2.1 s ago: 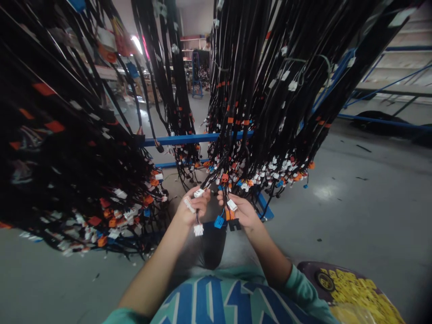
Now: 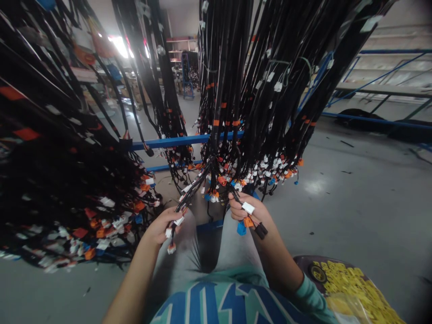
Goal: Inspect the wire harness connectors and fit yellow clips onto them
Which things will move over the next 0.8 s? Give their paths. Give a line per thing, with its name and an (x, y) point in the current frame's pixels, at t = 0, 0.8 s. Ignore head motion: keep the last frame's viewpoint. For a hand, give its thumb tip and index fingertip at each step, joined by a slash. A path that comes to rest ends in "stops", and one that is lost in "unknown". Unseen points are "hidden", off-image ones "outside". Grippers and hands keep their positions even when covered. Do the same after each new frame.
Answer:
left hand: (184, 214)/(185, 214) (197, 190)/(195, 182)
right hand: (236, 199)/(230, 198) (206, 252)/(194, 254)

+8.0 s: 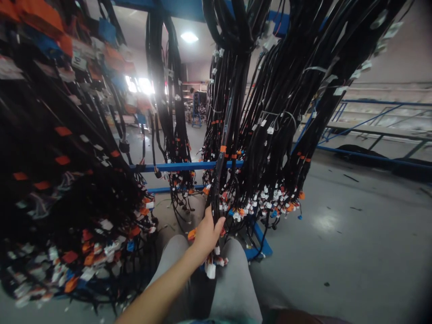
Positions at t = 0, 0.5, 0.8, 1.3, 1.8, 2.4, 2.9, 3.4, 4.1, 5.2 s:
black wire harness with coloured connectors: (217, 191) (217, 190) (218, 189) (224, 193) (223, 192) (221, 190) (212, 187) (212, 190) (199, 201) (199, 204)
left hand: (221, 217)/(216, 206) (221, 216)/(214, 206) (222, 217)/(216, 206) (231, 234)/(231, 214) (213, 237)/(213, 242) (207, 228)/(209, 237) (209, 202)/(213, 203) (199, 217)/(201, 223) (178, 219)/(177, 213) (198, 239)/(198, 216)

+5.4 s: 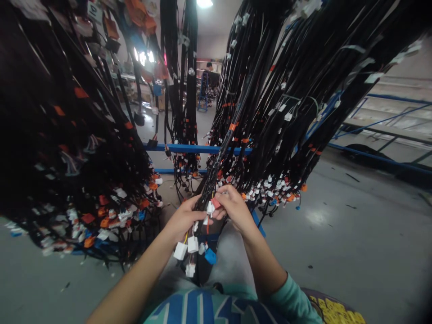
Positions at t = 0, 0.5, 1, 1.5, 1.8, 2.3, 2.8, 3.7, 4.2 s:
left hand: (212, 215)/(213, 200) (202, 211)/(209, 198) (202, 200)/(214, 196) (207, 190)/(217, 191) (209, 187)/(219, 186) (212, 186)/(221, 184) (211, 187)/(220, 185) (210, 191)/(219, 189) (209, 196)/(218, 193)
right hand: (214, 193)/(218, 192) (210, 210)/(205, 191) (215, 199)/(218, 183) (228, 210)/(203, 214) (231, 204)/(211, 208) (227, 206)/(217, 205) (216, 216)/(215, 199) (211, 222)/(208, 214) (207, 235)/(206, 217)

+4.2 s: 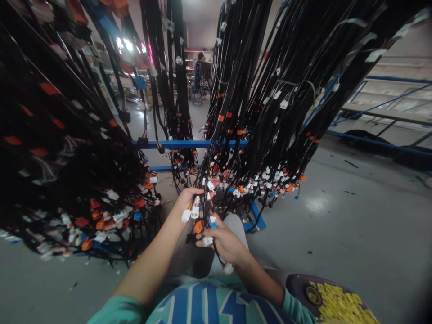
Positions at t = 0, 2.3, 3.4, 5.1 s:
black wire harness with coloured connectors: (205, 176) (213, 175) (216, 175) (219, 175)
left hand: (204, 193)/(214, 189) (200, 212)/(225, 228) (202, 223)/(210, 197) (202, 202)/(212, 203)
right hand: (203, 234)/(201, 214) (210, 184)/(207, 184) (215, 177)/(211, 176) (218, 178)/(214, 177)

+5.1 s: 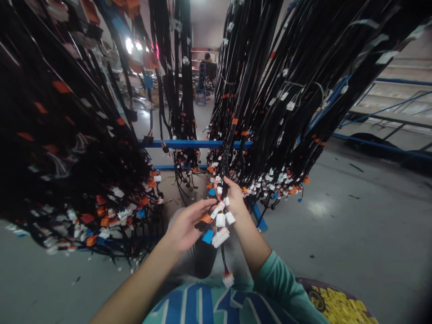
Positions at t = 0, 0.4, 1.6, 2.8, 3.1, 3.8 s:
black wire harness with coloured connectors: (224, 175) hidden (219, 177) (202, 174) (201, 174) (211, 178)
left hand: (207, 201)/(217, 202) (197, 182)/(218, 191) (222, 219)/(218, 220) (182, 196)/(186, 200) (181, 200)/(191, 201) (197, 226)/(208, 234)

